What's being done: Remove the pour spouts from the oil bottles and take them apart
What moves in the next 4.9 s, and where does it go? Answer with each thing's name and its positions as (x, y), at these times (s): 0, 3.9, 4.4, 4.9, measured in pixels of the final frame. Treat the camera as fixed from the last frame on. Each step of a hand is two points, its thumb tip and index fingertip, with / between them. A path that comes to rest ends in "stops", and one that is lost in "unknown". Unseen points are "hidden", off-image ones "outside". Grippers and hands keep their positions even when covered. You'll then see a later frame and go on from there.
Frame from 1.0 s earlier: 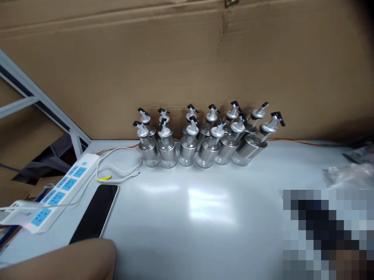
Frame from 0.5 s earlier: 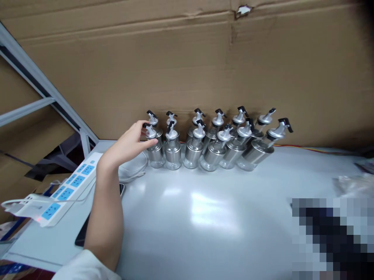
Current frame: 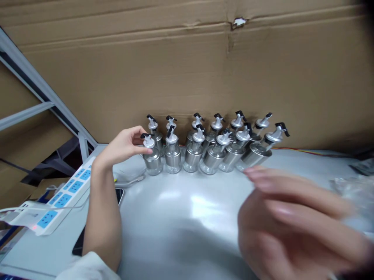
glass oil bottle with steel sleeve: (153, 159) (218, 227) (216, 227) (222, 220)
silver pour spout body: (148, 142) (217, 174) (218, 173) (213, 170)
thin black spout lever: (147, 135) (223, 166) (223, 164) (216, 161)
small black spout cap: (143, 136) (211, 160) (211, 158) (206, 157)
left hand: (155, 153)/(146, 143) (260, 195)/(227, 190) (259, 196)/(226, 190) (247, 179)/(224, 179)

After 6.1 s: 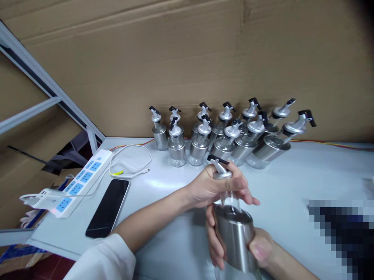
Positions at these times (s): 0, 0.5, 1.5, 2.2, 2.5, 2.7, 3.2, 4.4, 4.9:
glass oil bottle with steel sleeve: (235, 237) (225, 223) (154, 150) (160, 150) stops
silver pour spout body: (221, 171) (224, 184) (143, 134) (153, 137) (152, 139) (163, 141) (204, 195) (193, 185) (203, 202)
thin black spout lever: (221, 161) (227, 178) (143, 127) (154, 129) (155, 129) (168, 126) (210, 189) (214, 188) (217, 182)
small black spout cap: (211, 158) (237, 180) (150, 129) (159, 132) (159, 132) (175, 129) (205, 182) (194, 175) (211, 198)
black ribbed spout stopper: hidden hidden hidden hidden hidden (160, 151) (199, 202) (191, 191) hidden
left hand: (251, 183)/(238, 189) (239, 197)/(230, 190) (151, 134)/(149, 140) (158, 142)/(158, 143) (158, 142)/(156, 143) (173, 146)/(168, 130) (218, 209)/(204, 202) (201, 191)/(196, 185) (205, 205)/(207, 208)
right hand: (258, 262)/(212, 226) (221, 217)/(208, 203) (239, 196)/(218, 190) (235, 197)/(217, 195) (234, 196)/(216, 190) (227, 194)/(216, 191) (211, 193)/(208, 183) (220, 193)/(214, 192) (217, 195)/(210, 190)

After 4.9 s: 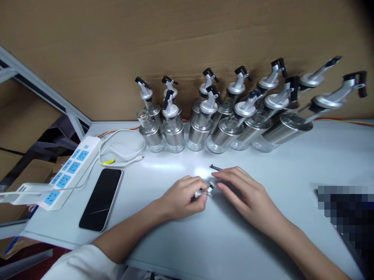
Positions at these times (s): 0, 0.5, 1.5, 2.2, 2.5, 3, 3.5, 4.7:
silver pour spout body: (203, 192) (208, 198) (206, 190) (209, 190) (200, 182) (199, 182) (199, 182) (211, 192)
small black spout cap: (211, 187) hidden hidden hidden (222, 246) (222, 214) (222, 190) hidden
black ribbed spout stopper: hidden hidden hidden hidden (201, 190) (201, 190) (200, 190) (222, 194)
left hand: (205, 195)/(206, 197) (206, 199)/(207, 203) (214, 194)/(210, 193) (212, 193)/(209, 192) (203, 179)/(200, 178) (204, 180)/(200, 178) (204, 179)/(199, 177) (209, 198)/(199, 196)
right hand: (219, 184)/(211, 179) (214, 195)/(215, 204) (214, 187)/(223, 203) (216, 185)/(216, 194) (216, 195)/(213, 191) (216, 227)/(219, 235) (221, 191)/(221, 193) (217, 199)/(220, 196)

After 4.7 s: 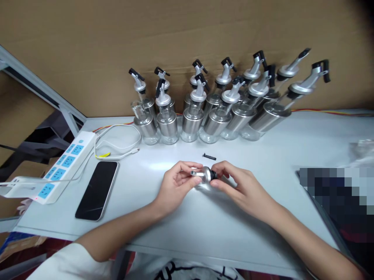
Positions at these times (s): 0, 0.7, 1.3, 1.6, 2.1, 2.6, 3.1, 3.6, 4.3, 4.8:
silver pour spout body: (202, 174) (199, 179) (202, 183) (199, 185) (196, 181) (193, 179) (200, 182) (200, 183) (193, 185) (191, 192)
black ribbed spout stopper: (213, 175) (210, 180) (208, 184) (209, 188) (205, 185) (202, 181) (207, 182) (208, 182) (206, 190) (203, 199)
left hand: (201, 179)/(191, 178) (208, 190)/(210, 174) (205, 189)/(209, 177) (207, 197)/(208, 180) (209, 197)/(206, 178) (204, 190)/(199, 174) (203, 187)/(207, 176) (204, 188)/(205, 177) (205, 201)/(200, 185) (204, 209)/(195, 194)
right hand: (208, 179)/(211, 178) (202, 185)/(209, 185) (204, 188)/(210, 188) (208, 191)/(215, 196) (208, 185)/(212, 201) (210, 184)/(205, 186) (202, 184)/(201, 181) (205, 184)/(206, 182) (208, 192)/(208, 189) (206, 204)/(204, 196)

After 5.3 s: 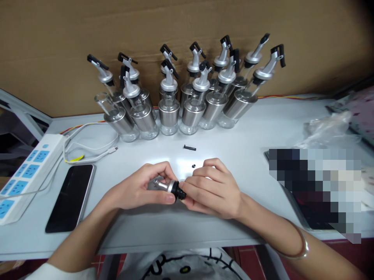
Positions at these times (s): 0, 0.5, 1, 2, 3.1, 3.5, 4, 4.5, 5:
silver pour spout body: (167, 186) (166, 186) (171, 168) (180, 181) (182, 181) (183, 179) (177, 178) (174, 175) (173, 173)
black ribbed spout stopper: (179, 191) (178, 191) (182, 168) (188, 179) (186, 179) (187, 178) (185, 176) (183, 173) (182, 172)
left hand: (177, 200)/(170, 188) (176, 200)/(170, 187) (180, 180)/(177, 165) (187, 189)/(183, 174) (185, 187)/(183, 175) (184, 186)/(184, 176) (185, 187)/(179, 172) (183, 183)/(178, 169) (182, 182)/(177, 167)
right hand: (182, 196)/(180, 192) (181, 195)/(179, 193) (186, 177)/(188, 162) (187, 176)/(185, 181) (188, 178)/(189, 185) (191, 174)/(188, 180) (193, 162)/(190, 168) (193, 162)/(193, 164) (195, 161)/(199, 162)

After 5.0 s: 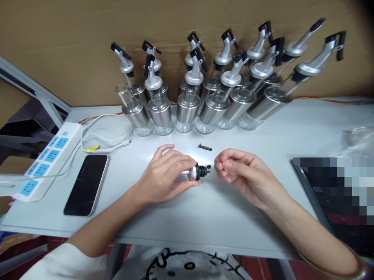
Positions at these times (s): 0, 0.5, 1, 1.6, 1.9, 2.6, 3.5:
silver pour spout body: (191, 173) (192, 174) (189, 167) (197, 172) (176, 149) stops
black ribbed spout stopper: (201, 172) (202, 173) (199, 166) (206, 174) (213, 162) (177, 178) (172, 177)
left hand: (200, 183)/(196, 167) (200, 184)/(196, 168) (195, 175)/(194, 163) (204, 181)/(203, 164) (186, 156)/(183, 145) (178, 150)/(175, 134) (183, 186)/(177, 175)
right hand: (218, 163)/(221, 164) (222, 151)/(217, 159) (219, 153)/(214, 153) (204, 181)/(208, 172) (217, 170)/(219, 171) (197, 196)/(178, 185) (206, 168)/(204, 159)

